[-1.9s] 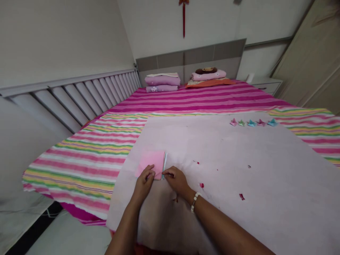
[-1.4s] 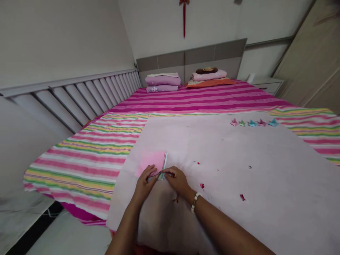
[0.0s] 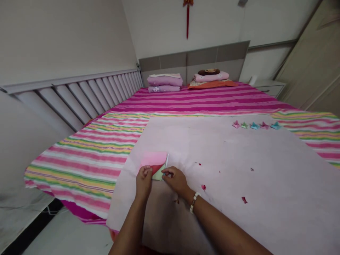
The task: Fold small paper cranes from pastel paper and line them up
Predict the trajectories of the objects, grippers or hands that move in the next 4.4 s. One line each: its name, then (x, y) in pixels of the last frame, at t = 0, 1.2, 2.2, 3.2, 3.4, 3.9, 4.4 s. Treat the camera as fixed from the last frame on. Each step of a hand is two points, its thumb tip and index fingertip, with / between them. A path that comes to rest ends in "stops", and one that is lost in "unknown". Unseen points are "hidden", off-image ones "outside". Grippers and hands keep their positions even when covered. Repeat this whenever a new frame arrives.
light green paper sheet: (158, 174) (158, 173) (158, 173) (187, 173) (202, 179) (214, 204) (219, 203)
left hand: (153, 167)/(152, 167) (160, 177)/(159, 171) (160, 176)/(159, 170) (159, 177)/(160, 173) (173, 183)/(165, 168) (193, 191)/(193, 181) (199, 202)/(196, 184)
right hand: (164, 176)/(161, 172) (164, 174)/(162, 172) (164, 175)/(161, 175) (206, 186)/(203, 186) (224, 199)/(219, 197) (245, 234)/(240, 229) (236, 220)/(231, 199)

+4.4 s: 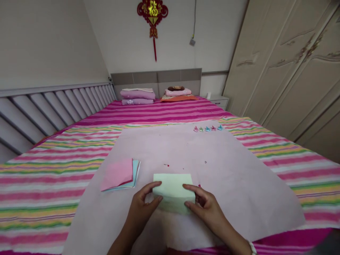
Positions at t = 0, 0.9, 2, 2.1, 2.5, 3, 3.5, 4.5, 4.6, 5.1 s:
light green paper sheet: (173, 190) (167, 180) (168, 182) (167, 182) (162, 178) (168, 187) (165, 184) (163, 182) stops
left hand: (161, 196)/(159, 182) (161, 195)/(160, 196) (160, 182)/(162, 187) (165, 184)/(166, 189) (162, 184)/(160, 199) (155, 187)/(157, 177) (162, 185)/(167, 185) (162, 186)/(159, 200) (162, 186)/(162, 198) (165, 190)/(164, 186)
right hand: (186, 201)/(183, 186) (187, 196)/(194, 170) (179, 182)/(177, 179) (179, 181)/(176, 179) (177, 187)/(179, 183) (183, 194)/(174, 193) (183, 195)/(173, 192) (176, 189)/(174, 190) (176, 189)/(174, 190) (175, 193)/(181, 192)

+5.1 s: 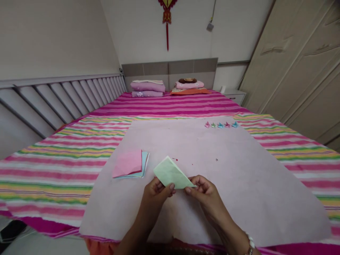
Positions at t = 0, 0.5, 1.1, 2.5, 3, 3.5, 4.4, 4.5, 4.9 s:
light green paper sheet: (172, 175) (183, 188) (182, 196) (181, 181) (177, 195) (181, 181) (182, 166) (182, 167) (180, 169)
left hand: (175, 183)/(174, 180) (179, 192)/(181, 193) (177, 189)/(179, 185) (177, 182)/(177, 188) (179, 177)/(177, 183) (181, 182)/(176, 191) (180, 173)/(182, 178) (180, 174)/(182, 180) (177, 176)/(179, 183)
right hand: (186, 188)/(191, 188) (185, 184)/(182, 181) (186, 185)/(186, 185) (181, 179)/(183, 183) (175, 192)/(182, 195) (180, 179)/(184, 183) (182, 172)/(184, 179) (185, 171)/(188, 179) (206, 162)/(204, 165)

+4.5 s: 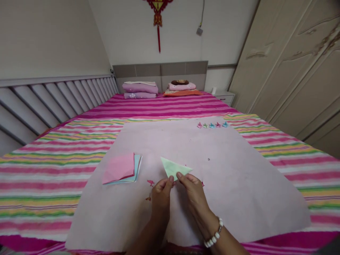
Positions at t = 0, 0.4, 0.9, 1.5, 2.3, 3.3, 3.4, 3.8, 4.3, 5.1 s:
light green paper sheet: (174, 169) (173, 172) (181, 189) (182, 191) (180, 186) (177, 186) (178, 186) (179, 184) (178, 178) (177, 181)
left hand: (172, 176)/(175, 182) (170, 179)/(171, 186) (174, 190)/(175, 196) (174, 192)/(174, 198) (176, 186)/(176, 189) (173, 181)/(177, 181) (172, 182)/(177, 179) (172, 181)/(176, 176) (175, 180)/(174, 182) (176, 172)/(176, 179)
right hand: (177, 173)/(180, 181) (198, 163)/(196, 166) (183, 177)/(182, 184) (182, 177)/(182, 185) (178, 186)/(180, 187) (183, 180)/(178, 180) (184, 179)/(179, 178) (184, 177)/(181, 175) (181, 185)/(180, 175) (176, 188)/(177, 192)

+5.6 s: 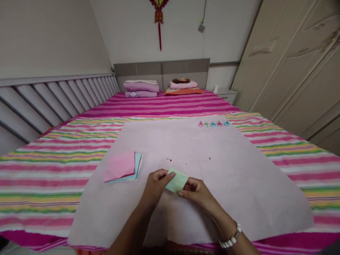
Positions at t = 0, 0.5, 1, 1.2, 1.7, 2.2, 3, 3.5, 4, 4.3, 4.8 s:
left hand: (175, 173)/(175, 179) (176, 183)/(174, 171) (173, 181)/(176, 184) (176, 182)/(177, 183) (180, 187)/(180, 179) (179, 185)/(177, 183) (176, 182)/(173, 174) (169, 177)/(168, 176) (178, 184)/(176, 179) (177, 181)/(175, 175) (175, 179)/(175, 177)
right hand: (178, 193)/(179, 190) (180, 184)/(183, 187) (181, 184)/(183, 186) (181, 184)/(182, 185) (180, 186)/(182, 186) (179, 187)/(180, 187) (180, 181)/(183, 187) (184, 176)/(184, 185) (183, 178)/(185, 182) (182, 178)/(184, 179) (181, 178)/(180, 171)

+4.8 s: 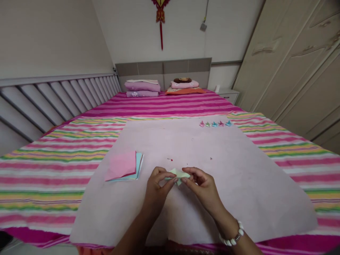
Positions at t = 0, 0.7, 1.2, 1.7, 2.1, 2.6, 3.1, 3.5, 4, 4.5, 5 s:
light green paper sheet: (178, 176) (178, 183) (174, 179) (175, 177) (182, 189) (182, 190) (181, 185) (181, 176) (176, 176) (174, 176) (174, 176)
left hand: (176, 178)/(177, 176) (173, 180)/(174, 181) (179, 183)/(180, 179) (179, 180)/(179, 184) (181, 189)/(183, 194) (180, 188)/(176, 196) (178, 184)/(175, 191) (178, 176)/(180, 177) (179, 179)/(180, 185) (177, 179)/(179, 175) (175, 179)/(175, 169)
right hand: (182, 178)/(182, 171) (184, 180)/(183, 183) (184, 178)/(184, 179) (184, 176)/(184, 178) (189, 171)/(180, 176) (182, 178)/(182, 186) (181, 181)/(178, 184) (181, 176)/(181, 181) (181, 178)/(178, 181) (182, 182)/(175, 182) (182, 181)/(174, 180)

